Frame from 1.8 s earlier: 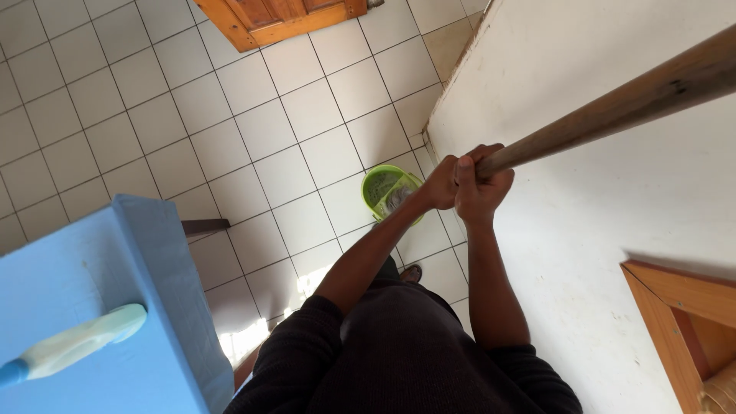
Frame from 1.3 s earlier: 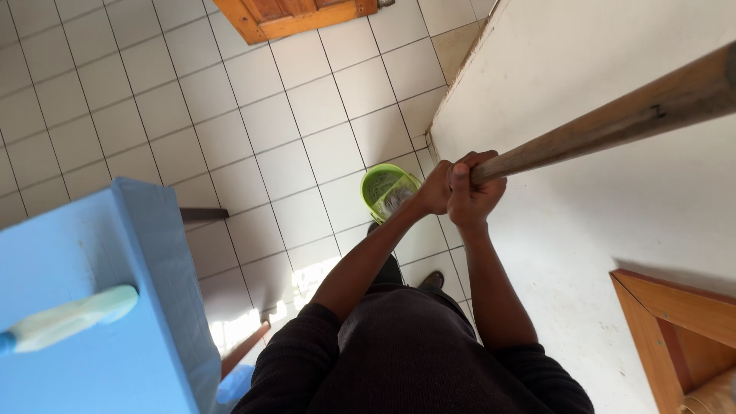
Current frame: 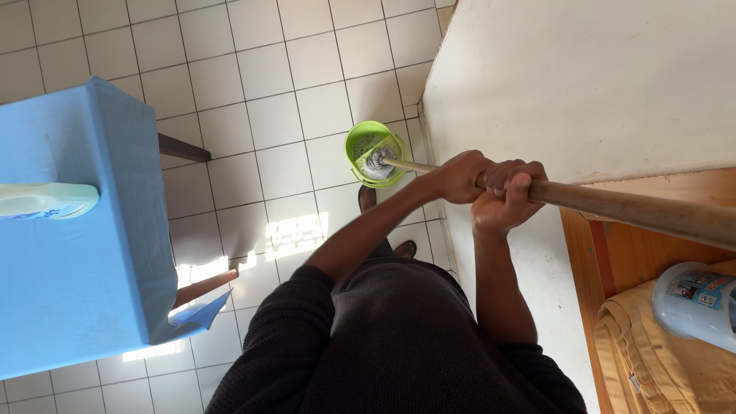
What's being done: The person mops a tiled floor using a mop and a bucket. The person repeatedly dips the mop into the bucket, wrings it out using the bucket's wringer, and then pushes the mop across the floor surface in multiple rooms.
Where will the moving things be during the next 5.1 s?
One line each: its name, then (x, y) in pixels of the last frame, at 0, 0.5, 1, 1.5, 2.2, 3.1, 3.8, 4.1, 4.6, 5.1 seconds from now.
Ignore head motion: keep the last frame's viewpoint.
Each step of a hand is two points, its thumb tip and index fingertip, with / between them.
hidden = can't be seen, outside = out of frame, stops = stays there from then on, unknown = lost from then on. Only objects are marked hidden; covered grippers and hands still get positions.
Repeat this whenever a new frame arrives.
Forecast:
wooden-handled string mop: (481, 181) (486, 188) (498, 189) (480, 150) (444, 66) (428, 45) (434, 139) (457, 180) (496, 212) (501, 206)
left hand: (489, 193)/(484, 186) (503, 172)/(481, 187) (509, 187)/(495, 188) (487, 182)/(467, 176) (459, 102)/(450, 99) (452, 71)/(430, 88) (450, 154)/(437, 150) (465, 195)/(458, 189) (511, 207)/(489, 211) (512, 184)/(498, 201)
right hand: (523, 174)/(511, 190) (582, 214)/(582, 196) (603, 177)/(626, 199) (563, 117)/(586, 133) outside outside (445, 131)/(468, 134) (490, 175)/(508, 190) (643, 253)/(675, 213) (689, 273)/(727, 245)

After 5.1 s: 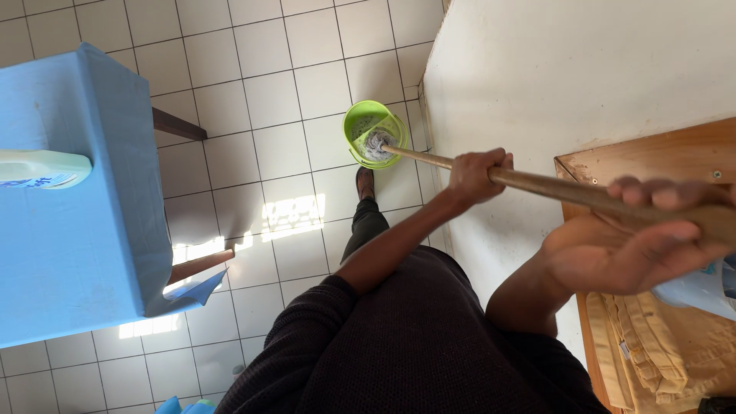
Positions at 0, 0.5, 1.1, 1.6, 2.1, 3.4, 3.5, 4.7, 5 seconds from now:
wooden-handled string mop: (500, 176) (497, 154) (468, 70) (433, 4) (411, 11) (422, 119) (420, 128) (480, 174) (502, 196)
left hand: (512, 158)/(497, 176) (517, 162)/(501, 153) (481, 101)/(466, 103) (453, 35)/(434, 56) (437, 49)/(419, 63) (423, 122)/(420, 117) (436, 125)/(429, 118) (497, 178)/(490, 166) (518, 221)/(525, 204)
right hand: (689, 230)/(729, 202) (647, 138)/(667, 158) outside outside outside (389, 112)/(396, 119) (423, 107)/(424, 113) (648, 265)/(586, 206) (657, 290)/(581, 230)

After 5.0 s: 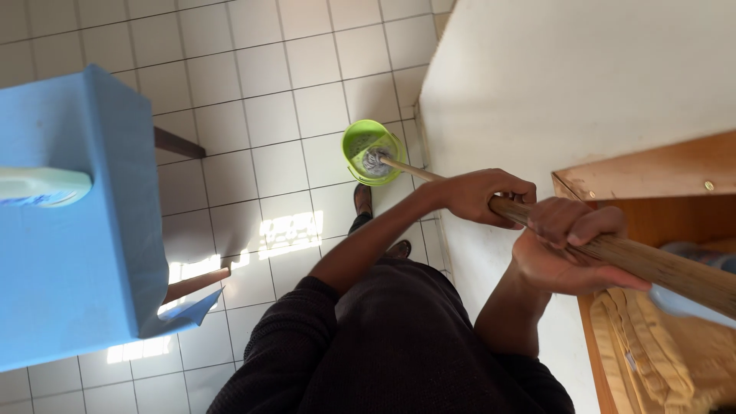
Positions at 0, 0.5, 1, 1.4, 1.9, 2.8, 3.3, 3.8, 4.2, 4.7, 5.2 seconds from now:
wooden-handled string mop: (503, 207) (516, 215) (522, 207) (526, 202) (534, 173) (472, 61) (444, 22) (425, 12) (413, 22) (397, 33) (381, 28)
left hand: (518, 231)/(524, 214) (526, 234)/(508, 228) (543, 202)/(518, 208) (547, 188)/(518, 200) (554, 162)/(526, 175) (477, 100)/(466, 104) (451, 65)/(441, 71) (437, 51)/(428, 61) (427, 56)/(418, 64) (419, 68)/(415, 71) (383, 56)/(382, 53)
right hand: (655, 295)/(580, 239) (666, 301)/(591, 261) (669, 284)/(647, 235) (654, 240)/(699, 228) (684, 165)/(675, 176) outside outside outside outside outside (354, 25)/(366, 9)

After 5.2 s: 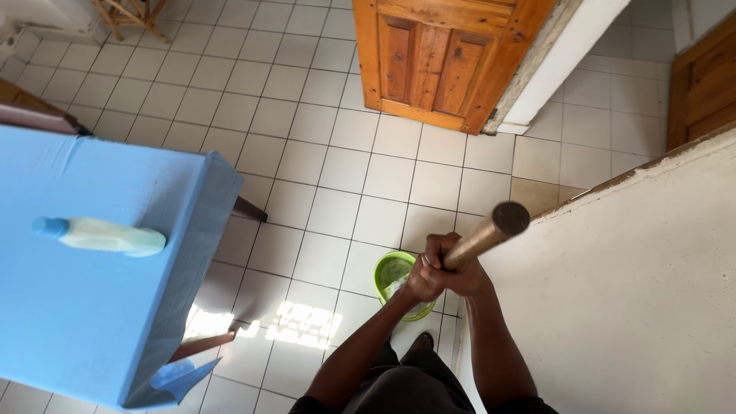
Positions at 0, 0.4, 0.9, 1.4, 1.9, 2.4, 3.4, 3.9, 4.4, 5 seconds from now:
wooden-handled string mop: (451, 261) (468, 279) (468, 288) (430, 295) (452, 286) (498, 337) (482, 327) (498, 340) (493, 336) (478, 297)
left hand: (445, 268)/(445, 261) (466, 276)/(462, 272) (465, 293)/(463, 287) (445, 283)/(439, 279) (468, 289)/(465, 283) (512, 354)/(524, 332) (502, 304)/(486, 314) (518, 359)/(502, 343) (511, 343)/(510, 336) (496, 293)/(484, 297)
right hand: (426, 273)/(441, 267) (441, 287)/(455, 284) (443, 296)/(451, 296) (429, 308)/(431, 289) (455, 276)/(458, 277) (555, 369)/(547, 361) (595, 379)/(580, 342) outside/(570, 354) (612, 411)/(545, 359) (522, 284)/(555, 286)

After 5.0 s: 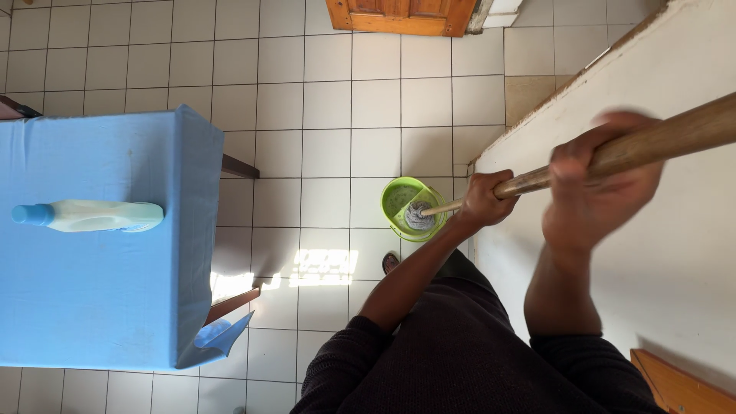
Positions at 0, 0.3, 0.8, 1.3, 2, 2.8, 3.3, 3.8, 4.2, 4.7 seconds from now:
wooden-handled string mop: (507, 189) (496, 172) (503, 164) (509, 155) (494, 199) (509, 221) (562, 266) (559, 290) (548, 273) (537, 241)
left hand: (519, 186)/(508, 193) (514, 176)/(499, 185) (516, 189)/(510, 189) (520, 174)/(510, 178) (512, 205)/(495, 210) (522, 226)/(511, 222) (564, 271)/(549, 259) (569, 261)/(544, 273) (552, 255)/(534, 255) (543, 250)/(533, 244)
right hand: (570, 150)/(607, 145) (543, 115)/(564, 129) (552, 119)/(577, 135) (567, 112)/(602, 116) (531, 189)/(566, 197) (520, 215)/(517, 213) (670, 309)/(645, 261) (735, 391)/outside (709, 294)/outside (662, 233)/(701, 255)

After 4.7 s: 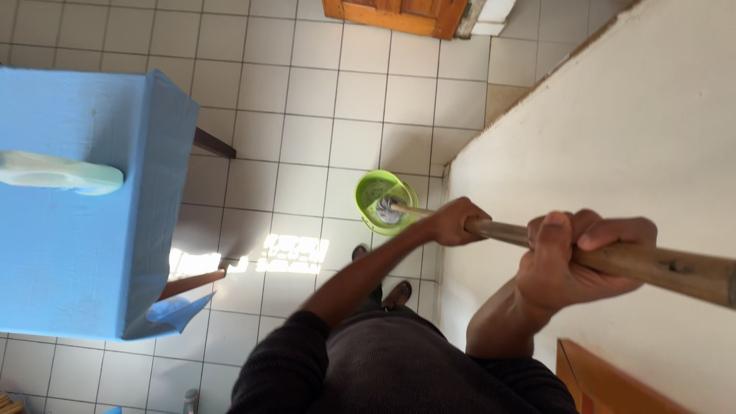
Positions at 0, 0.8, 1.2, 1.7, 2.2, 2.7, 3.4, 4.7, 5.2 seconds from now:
wooden-handled string mop: (477, 227) (471, 178) (462, 172) (460, 201) (436, 230) (467, 253) (487, 245) (469, 151) (446, 145)
left hand: (489, 241)/(481, 236) (495, 192)/(471, 200) (484, 186)/(461, 196) (481, 205)/(460, 216) (452, 230)/(448, 225) (477, 263)/(477, 253) (501, 217)/(485, 233) (482, 167)/(470, 170) (458, 160)/(447, 162)
right hand: (568, 213)/(596, 234) (554, 136)/(584, 160) (519, 148)/(558, 150) (519, 199)/(548, 205) (447, 252)/(461, 244) (492, 268)/(492, 254) (594, 276)/(620, 241) (518, 103)/(541, 120) (465, 107)/(489, 104)

